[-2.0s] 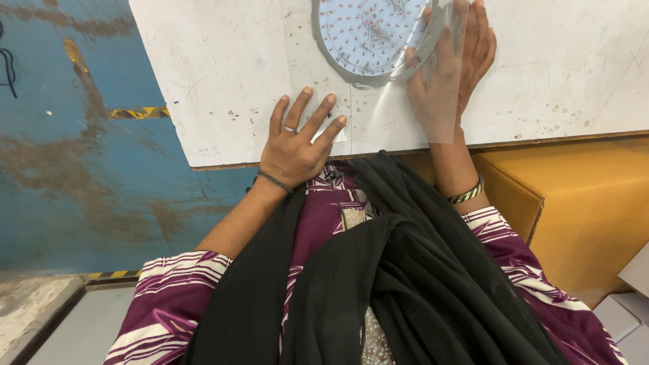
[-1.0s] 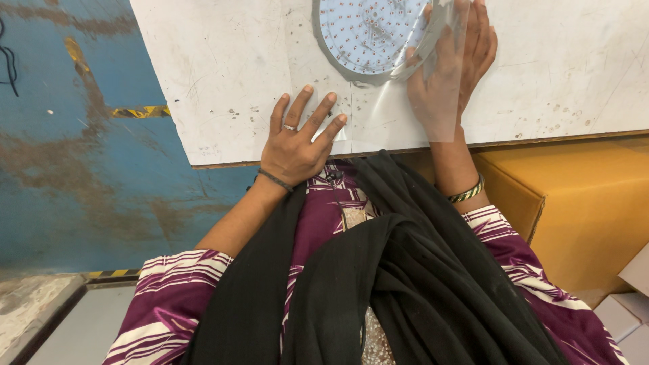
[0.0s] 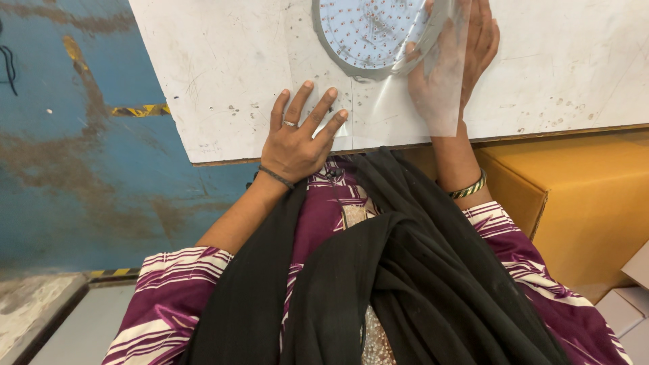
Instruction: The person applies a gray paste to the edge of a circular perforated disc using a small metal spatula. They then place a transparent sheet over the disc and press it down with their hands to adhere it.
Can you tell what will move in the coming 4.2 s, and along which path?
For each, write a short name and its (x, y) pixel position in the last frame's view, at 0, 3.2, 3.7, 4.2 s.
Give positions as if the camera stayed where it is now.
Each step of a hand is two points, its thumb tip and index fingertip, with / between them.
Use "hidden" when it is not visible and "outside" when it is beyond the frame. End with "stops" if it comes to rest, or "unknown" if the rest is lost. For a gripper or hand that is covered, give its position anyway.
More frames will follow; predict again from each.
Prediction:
transparent plastic stencil sheet: (376, 51) (365, 27) stops
pale blue perforated disc: (374, 18) (350, 9) stops

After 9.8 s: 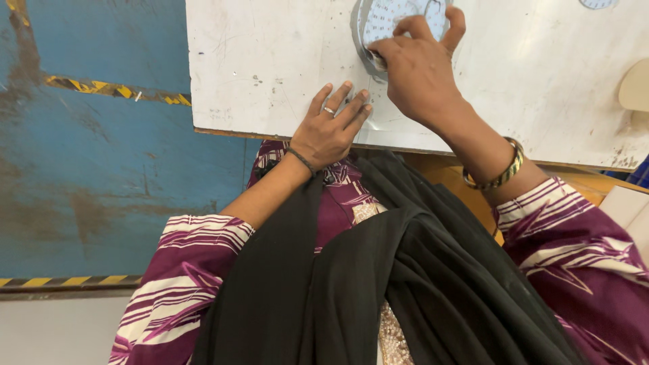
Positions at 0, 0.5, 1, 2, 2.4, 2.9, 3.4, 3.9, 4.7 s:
small metal spatula: (376, 58) (375, 54) (374, 50) (373, 45) (412, 88) (431, 14) (427, 4) outside outside
transparent plastic stencil sheet: (399, 53) (398, 53) (394, 59) (394, 69) (392, 66) (395, 50) stops

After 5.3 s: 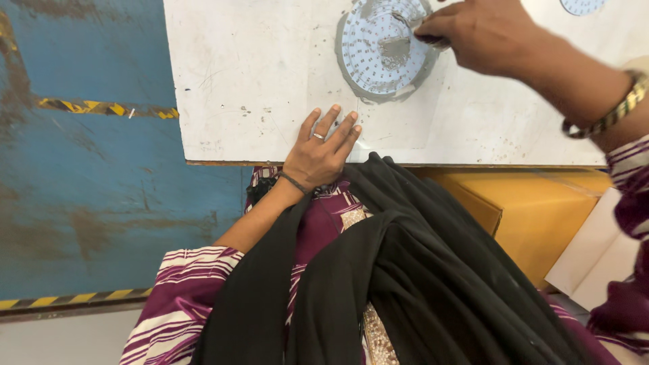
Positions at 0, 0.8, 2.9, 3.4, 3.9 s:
small metal spatula: (430, 39) (427, 23) hidden (389, 85) (385, 35)
right hand: (446, 36)/(426, 31) (432, 28)/(416, 20) unknown

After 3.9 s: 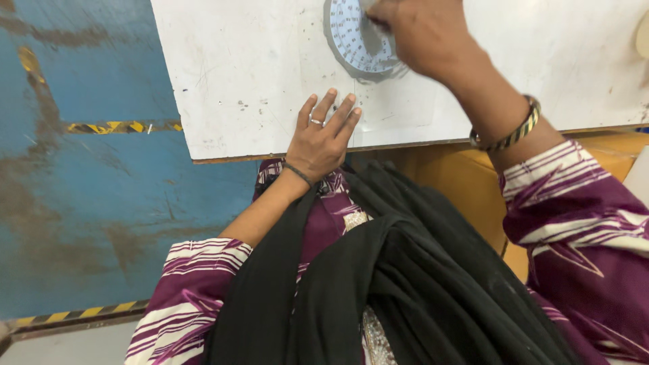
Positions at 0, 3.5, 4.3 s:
small metal spatula: (376, 19) hidden (345, 26)
transparent plastic stencil sheet: (372, 50) (373, 36) (376, 49)
right hand: (390, 21)/(381, 18) outside (359, 21)/(350, 20)

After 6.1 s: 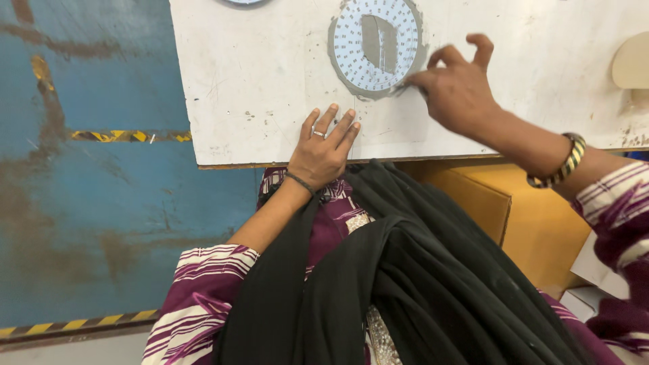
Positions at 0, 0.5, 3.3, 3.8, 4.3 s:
small metal spatula: (408, 85) (381, 45) hidden hidden hidden
transparent plastic stencil sheet: (374, 62) (372, 67) (374, 60) (391, 66) (394, 69)
left hand: (344, 142)/(356, 124) (344, 142)/(356, 124) (347, 144)/(356, 123) (360, 159)/(362, 156) (360, 154)/(373, 138)
right hand: (421, 77)/(414, 76) (385, 42)/(376, 39) unknown

